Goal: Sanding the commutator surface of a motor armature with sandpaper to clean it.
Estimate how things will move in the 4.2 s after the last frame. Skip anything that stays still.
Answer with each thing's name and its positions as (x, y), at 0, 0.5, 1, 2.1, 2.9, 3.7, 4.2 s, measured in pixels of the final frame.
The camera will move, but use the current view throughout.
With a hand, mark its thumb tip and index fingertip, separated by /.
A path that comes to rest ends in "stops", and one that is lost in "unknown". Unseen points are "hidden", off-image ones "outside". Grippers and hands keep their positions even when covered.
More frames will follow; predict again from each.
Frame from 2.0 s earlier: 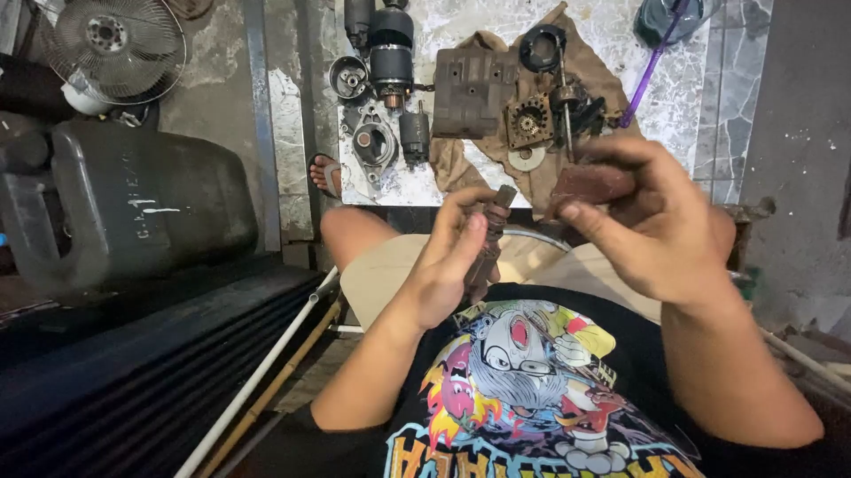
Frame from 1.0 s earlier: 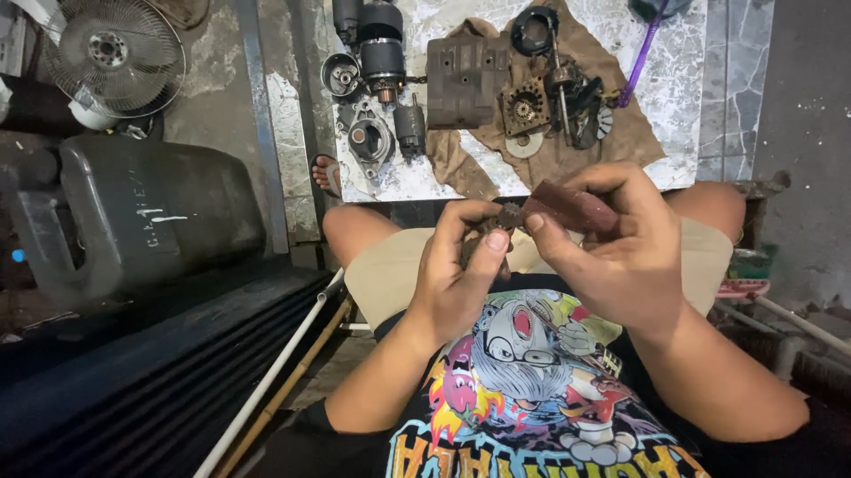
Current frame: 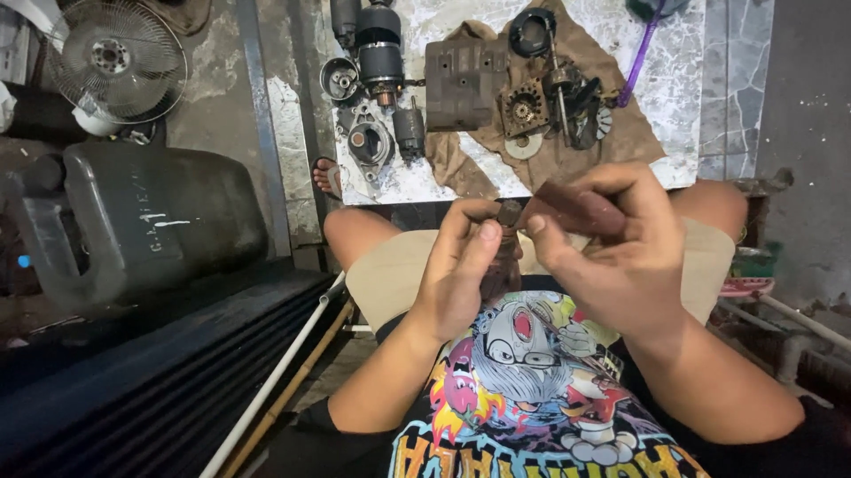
small rusty motor armature: (500, 254) (491, 239) (492, 239) (491, 237) (496, 237) (499, 256) (489, 262)
folded reddish-brown sandpaper: (574, 211) (573, 217) (573, 225) (579, 227) (573, 234) (582, 190) (563, 204)
left hand: (489, 232)/(496, 210) (505, 239)/(497, 213) (507, 242)/(497, 212) (511, 239)/(498, 208) (514, 239)/(497, 209) (490, 230)/(491, 206) (482, 228)/(485, 205)
right hand: (540, 225)/(578, 187) (539, 220)/(577, 191) (535, 224)/(574, 198) (543, 225)/(583, 202) (537, 229)/(576, 208) (558, 213)/(574, 177) (537, 218)/(549, 193)

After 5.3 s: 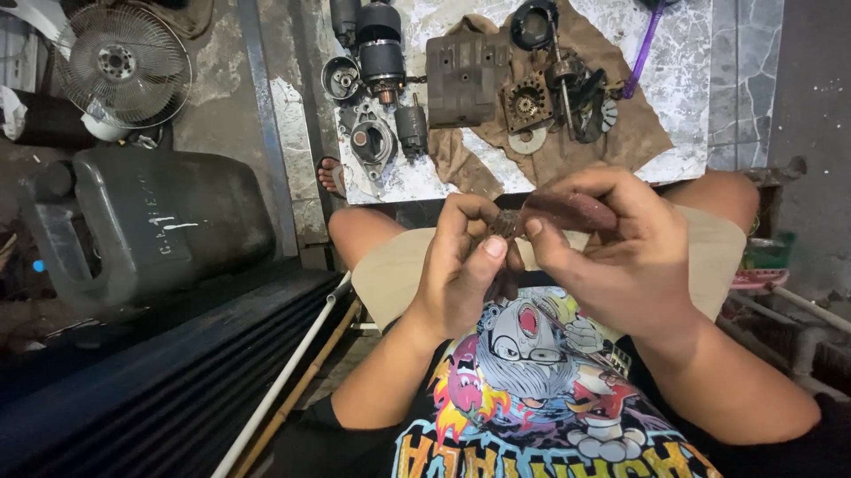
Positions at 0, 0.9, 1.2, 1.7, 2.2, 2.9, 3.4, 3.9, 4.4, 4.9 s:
small rusty motor armature: (501, 247) (492, 245) (491, 244) (489, 242) (488, 242) (486, 244) (477, 253) (482, 256) (484, 237) (489, 231)
folded reddish-brown sandpaper: (569, 212) (572, 238) (571, 234) (568, 236) (567, 235) (567, 240) (568, 196) (554, 199) (552, 217) (561, 225)
left hand: (495, 243)/(495, 217) (503, 253)/(493, 222) (504, 254)/(492, 225) (502, 252)/(489, 222) (499, 255)/(489, 223) (497, 255)/(486, 222) (453, 198)/(479, 202) (470, 220)/(473, 200) (490, 238)/(481, 210) (502, 237)/(479, 210)
right hand: (535, 232)/(557, 195) (529, 246)/(561, 216) (530, 236)/(562, 214) (525, 244)/(557, 217) (527, 241)/(552, 217) (521, 245)/(548, 220) (540, 212)/(565, 179) (525, 215)/(543, 186) (520, 223)/(535, 203) (522, 224)/(549, 210)

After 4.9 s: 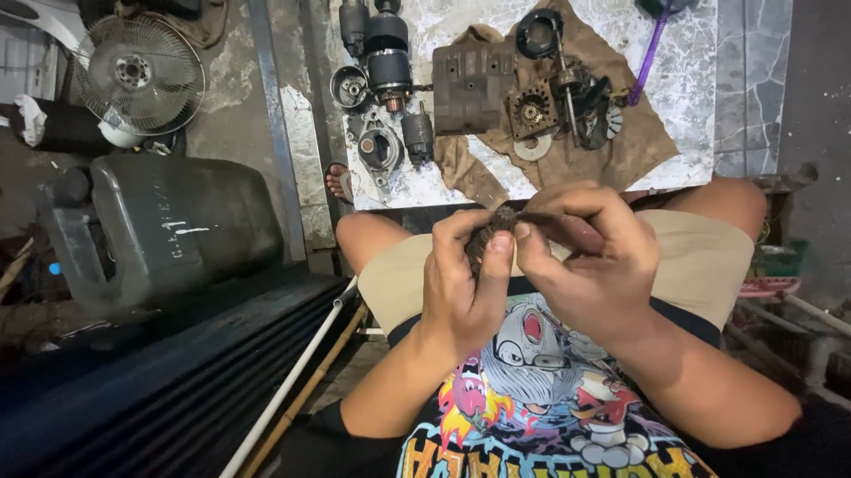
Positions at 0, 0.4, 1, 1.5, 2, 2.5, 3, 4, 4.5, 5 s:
small rusty motor armature: (491, 235) (491, 234) (492, 239) (491, 241) (493, 239) (493, 242) (503, 265) (495, 237) stops
folded reddish-brown sandpaper: (561, 230) (562, 230) (564, 237) (568, 233) (567, 236) (567, 237) (594, 198) (569, 222) (572, 228) (576, 227)
left hand: (503, 242)/(480, 214) (504, 243)/(481, 215) (504, 245)/(483, 219) (503, 247)/(482, 221) (505, 246)/(484, 217) (506, 250)/(485, 222) (491, 234)/(497, 203) (505, 243)/(491, 217) (508, 249)/(494, 222) (511, 252)/(493, 226)
right hand: (523, 229)/(549, 215) (525, 232)/(551, 212) (522, 238)/(545, 218) (525, 231)/(551, 214) (524, 236)/(548, 219) (527, 236)/(551, 219) (557, 211)/(591, 177) (528, 229)/(555, 206) (532, 234)/(556, 214) (533, 232)/(561, 209)

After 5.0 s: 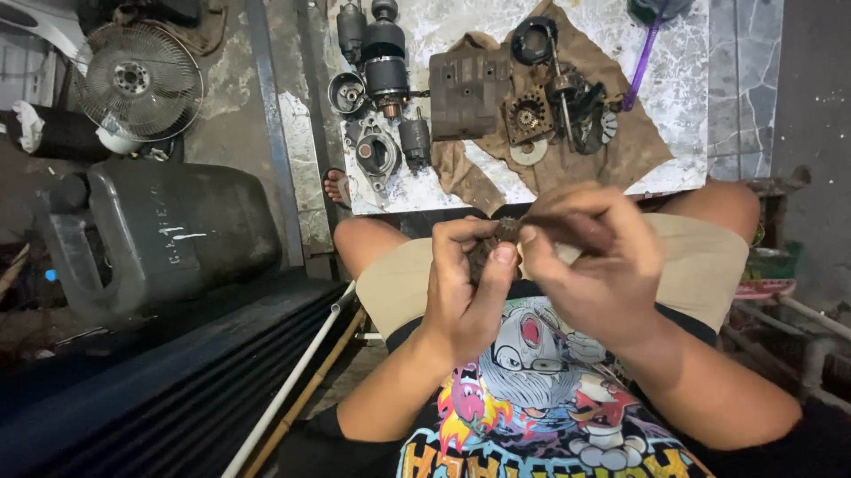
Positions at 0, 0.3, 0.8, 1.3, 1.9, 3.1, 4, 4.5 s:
small rusty motor armature: (493, 246) (493, 247) (496, 248) (496, 281) (483, 282) (500, 250) stops
folded reddish-brown sandpaper: (570, 230) (575, 226) (577, 232) (586, 191) (543, 210) (555, 219) stops
left hand: (507, 255)/(489, 229) (508, 255)/(493, 228) (511, 258)/(495, 231) (492, 234)/(504, 218) (479, 222)/(506, 221) (503, 252)/(496, 227) stops
right hand: (529, 235)/(556, 212) (533, 228)/(564, 210) (533, 236)/(561, 216) (560, 204)/(577, 175) (539, 267)/(528, 194) (536, 240)/(586, 179) (530, 244)/(579, 189) (532, 239)/(583, 183)

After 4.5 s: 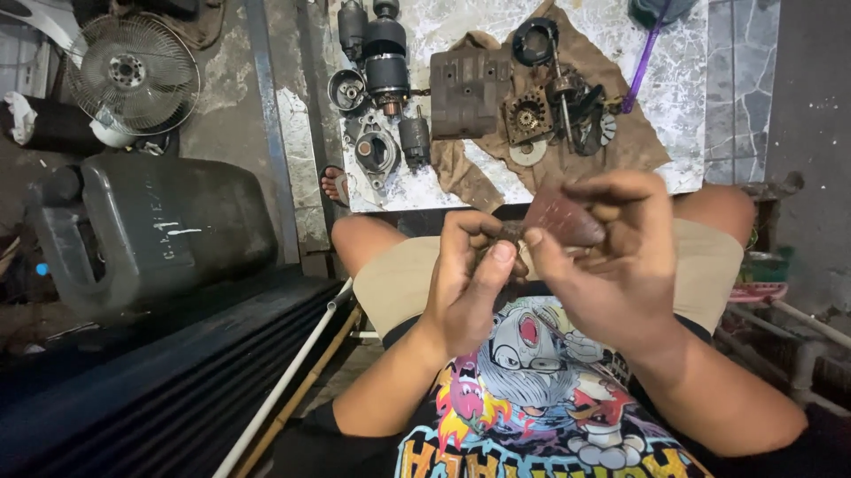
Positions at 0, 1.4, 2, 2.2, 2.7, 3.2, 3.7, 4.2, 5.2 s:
small rusty motor armature: (500, 248) (498, 248) (477, 267) (469, 244) (482, 261) (492, 244) stops
folded reddish-brown sandpaper: (560, 219) (561, 214) (577, 187) (562, 186) (545, 197) (546, 211) (549, 213) (557, 218) (556, 228)
left hand: (504, 254)/(499, 229) (503, 253)/(500, 231) (463, 209)/(467, 210) (448, 179)/(482, 191) (468, 219)/(482, 205) (492, 242)/(486, 209) (497, 246)/(488, 215) (504, 253)/(493, 218) (505, 253)/(496, 219)
right hand: (538, 237)/(592, 182) (539, 237)/(593, 179) (557, 211)/(596, 154) (547, 206)/(563, 180) (530, 220)/(541, 197) (528, 225)/(542, 206) (528, 231)/(540, 207) (531, 229)/(549, 210) (526, 239)/(544, 215)

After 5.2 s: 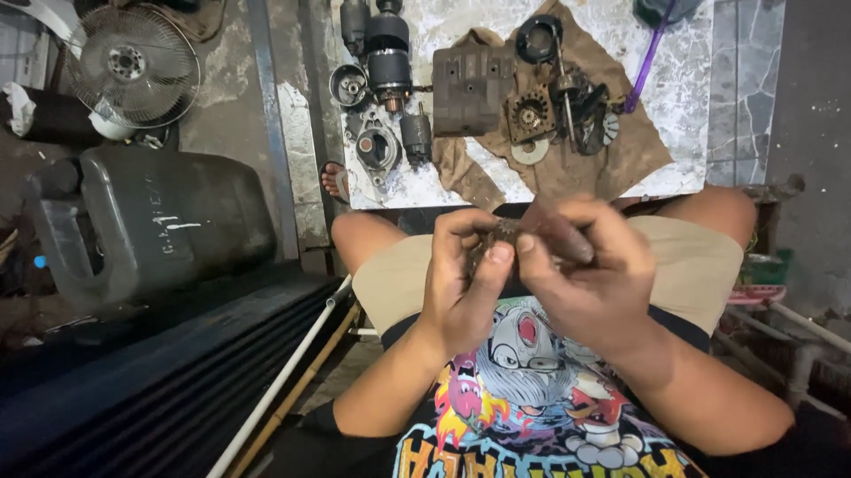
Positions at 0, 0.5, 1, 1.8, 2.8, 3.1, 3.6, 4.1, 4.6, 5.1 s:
small rusty motor armature: (492, 244) (489, 268) (473, 254) (490, 247) (492, 250) (495, 251) (493, 253) (494, 254) (494, 257) (481, 244)
folded reddish-brown sandpaper: (555, 231) (598, 201) (553, 201) (550, 221) (556, 234) (565, 230) (559, 245) (555, 247) (563, 246) (594, 193)
left hand: (503, 256)/(495, 222) (484, 233)/(483, 204) (452, 201)/(472, 185) (494, 249)/(495, 223) (499, 258)/(497, 229) (502, 260)/(500, 232) (502, 263)/(500, 232) (502, 266)/(500, 234) (504, 268)/(501, 238) (462, 206)/(485, 189)
right hand: (525, 242)/(543, 219) (571, 215)/(590, 195) (534, 216)/(549, 198) (524, 234)/(542, 214) (528, 245)/(544, 218) (532, 241)/(547, 225) (526, 251)/(540, 234) (526, 256)/(537, 237) (529, 256)/(545, 229) (583, 211)/(604, 190)

